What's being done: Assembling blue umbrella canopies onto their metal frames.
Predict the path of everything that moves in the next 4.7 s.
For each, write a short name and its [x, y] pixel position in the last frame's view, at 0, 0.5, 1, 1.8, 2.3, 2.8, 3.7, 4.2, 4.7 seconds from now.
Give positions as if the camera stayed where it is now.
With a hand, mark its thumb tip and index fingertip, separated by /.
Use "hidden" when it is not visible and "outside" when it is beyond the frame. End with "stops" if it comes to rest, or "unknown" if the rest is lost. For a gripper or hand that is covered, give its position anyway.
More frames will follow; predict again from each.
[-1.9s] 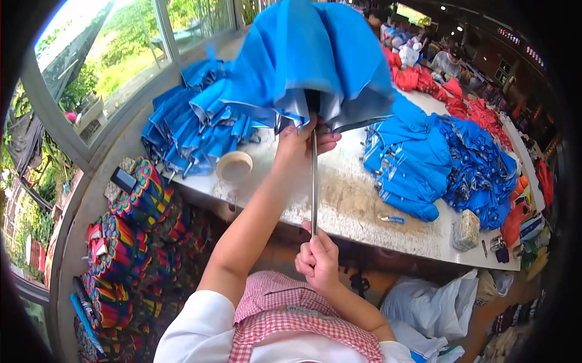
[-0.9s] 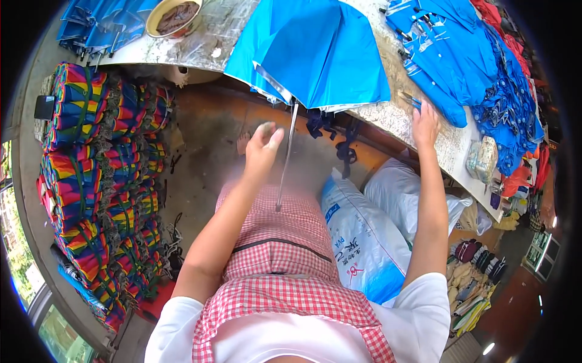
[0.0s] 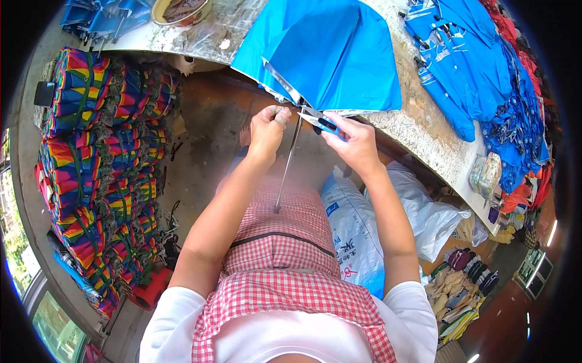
blue umbrella: [318, 56] [321, 60] [326, 63] [321, 68] [309, 66] [305, 51] hidden hidden outside
blue-handled thread snips: [320, 122] [365, 143] [347, 136] [316, 132] [320, 135] [345, 144] [424, 132] stops
left hand: [288, 111]/[290, 116] [330, 145]/[328, 146] [329, 122]/[331, 123] [294, 152]/[304, 148] [289, 155]/[299, 150] [275, 141]/[276, 136] unknown
right hand: [327, 131]/[326, 114] [364, 155]/[365, 142] [349, 146]/[353, 132] [313, 142]/[315, 128] [321, 147]/[320, 134] [350, 158]/[356, 147] [398, 105]/[404, 86] [411, 59]/[415, 51] [449, 45]/[448, 40]

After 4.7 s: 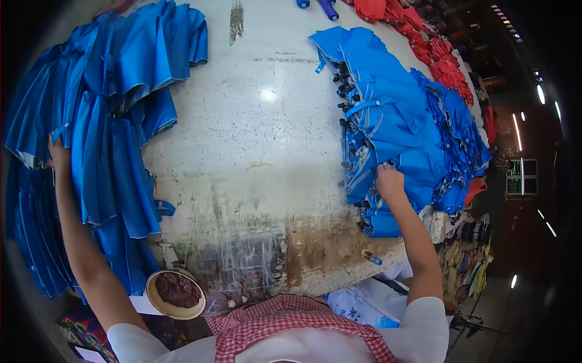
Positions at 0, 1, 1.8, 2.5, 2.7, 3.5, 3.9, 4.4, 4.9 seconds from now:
blue umbrella: [96, 145] outside hidden hidden hidden hidden hidden hidden hidden
blue umbrella: [405, 172] [452, 362] hidden [305, 285] [307, 286] [305, 293] stops
blue-handled thread snips: [374, 259] [374, 259] [374, 259] [374, 259] [374, 259] [379, 260] [360, 298] [335, 292] [336, 305]
left hand: [65, 145]/[56, 140] [400, 326]/[398, 305] unknown
right hand: [382, 176]/[381, 169] [378, 341]/[379, 332] outside [300, 327]/[295, 324] [305, 323]/[300, 319] [378, 262]/[377, 253] [362, 300]/[359, 293] [342, 292]/[340, 290] [341, 305]/[338, 300]

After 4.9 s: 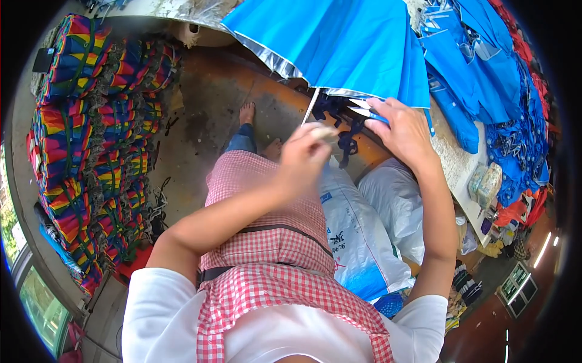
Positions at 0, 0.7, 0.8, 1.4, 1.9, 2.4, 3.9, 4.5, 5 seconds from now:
blue umbrella: [336, 47] [336, 42] [341, 42] [358, 5] [321, 16] hidden hidden hidden hidden
blue-handled thread snips: [368, 112] [290, 78] [295, 76] [379, 152] [399, 113] [421, 66] hidden [417, 95] [417, 95]
left hand: [326, 139]/[330, 135] [278, 77]/[275, 75] [273, 76]/[271, 77] [289, 118]/[291, 107] [257, 90]/[230, 66] unknown
right hand: [375, 119]/[374, 107] [302, 85]/[306, 78] [312, 83]/[313, 74] [377, 162]/[378, 152] [278, 131]/[293, 118] [402, 71]/[416, 61] [486, 53]/[493, 56] [393, 131]/[404, 98] [430, 212]/[442, 156]

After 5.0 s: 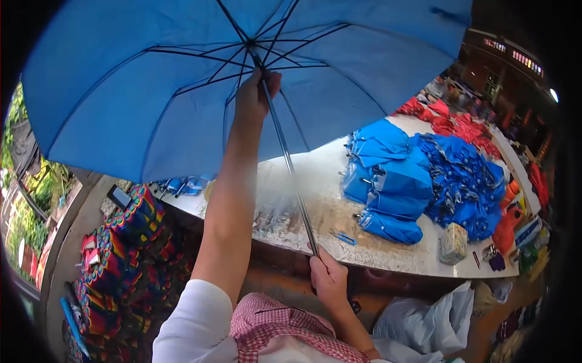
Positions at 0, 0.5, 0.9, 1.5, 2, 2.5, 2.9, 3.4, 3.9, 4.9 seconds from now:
blue umbrella: [253, 68] [288, 155] [289, 223] [289, 224] [285, 227] [284, 229] [287, 230] [290, 228] [290, 228] [336, 214]
blue-handled thread snips: [344, 238] [344, 238] [344, 238] [349, 241] [342, 255] [282, 256] [276, 258] [312, 270] [364, 246] hidden
left hand: [252, 70]/[264, 73] [290, 199]/[297, 203] [281, 298]/[282, 294] [271, 274]/[266, 269] [272, 262]/[272, 262] [277, 262]/[278, 263] [278, 263]/[280, 264] [278, 281]/[278, 280] [263, 241]/[250, 233] [314, 219]/[316, 209]
right hand: [309, 259]/[307, 244] [290, 284]/[289, 274] [282, 309]/[282, 309] [357, 243]/[359, 235] [352, 262]/[350, 262] [294, 261]/[291, 259] [283, 264]/[285, 258] [315, 280]/[318, 276] [363, 254]/[368, 248] [372, 190]/[373, 182]

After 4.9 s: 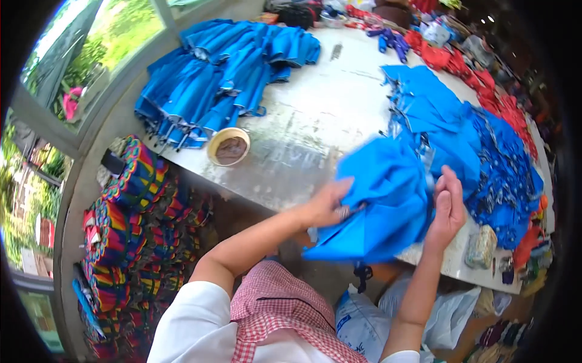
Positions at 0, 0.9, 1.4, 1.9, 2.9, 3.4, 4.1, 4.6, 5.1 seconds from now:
blue umbrella: [377, 200] [208, 106] [218, 90] hidden hidden hidden hidden hidden hidden
blue umbrella: hidden [414, 123] [433, 149] [325, 82] outside [321, 116] [312, 192] [312, 192] [312, 200]
blue-handled thread snips: hidden [396, 227] [396, 227] [396, 227] [396, 227] [396, 227] [396, 227] [393, 220] [367, 254]
left hand: [349, 204]/[353, 188] [200, 64]/[197, 59] [206, 84]/[207, 82] [353, 110]/[359, 106] outside [308, 197]/[321, 200] [275, 263]/[274, 259] [329, 252]/[328, 249] [329, 250]/[330, 252]
right hand: [437, 191]/[439, 177] [342, 146]/[346, 142] [443, 138]/[445, 138] [404, 269]/[410, 266] unknown

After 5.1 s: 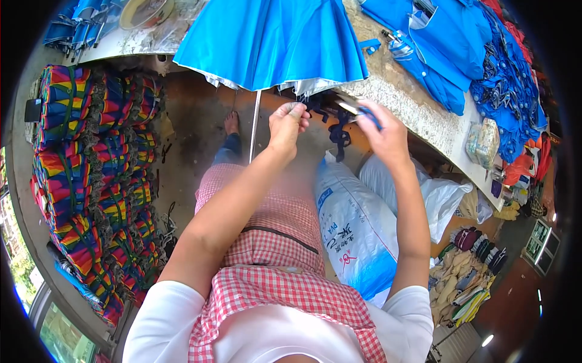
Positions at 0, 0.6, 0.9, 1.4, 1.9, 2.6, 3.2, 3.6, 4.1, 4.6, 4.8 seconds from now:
blue umbrella: [273, 44] [275, 49] [277, 51] [272, 52] [269, 47] [249, 13] [257, 3] outside hidden hidden hidden
blue-handled thread snips: [360, 111] [316, 95] [320, 94] [322, 96] [298, 92] [355, 86] [385, 85] [371, 64] [376, 60] stops
left hand: [303, 107]/[304, 109] [300, 105]/[304, 107] [298, 110]/[303, 113] [289, 98]/[292, 99] [284, 96]/[283, 95] [236, 119]/[239, 112] [244, 24]/[198, 7] outside unknown
right hand: [366, 114]/[367, 104] [329, 106]/[329, 100] [334, 104]/[332, 97] [333, 101]/[333, 86] [313, 96]/[315, 90] [317, 210]/[313, 211] [378, 92]/[388, 84] [370, 74]/[382, 65] [376, 82]/[389, 73] [399, 59]/[400, 53] [391, 60]/[393, 56]

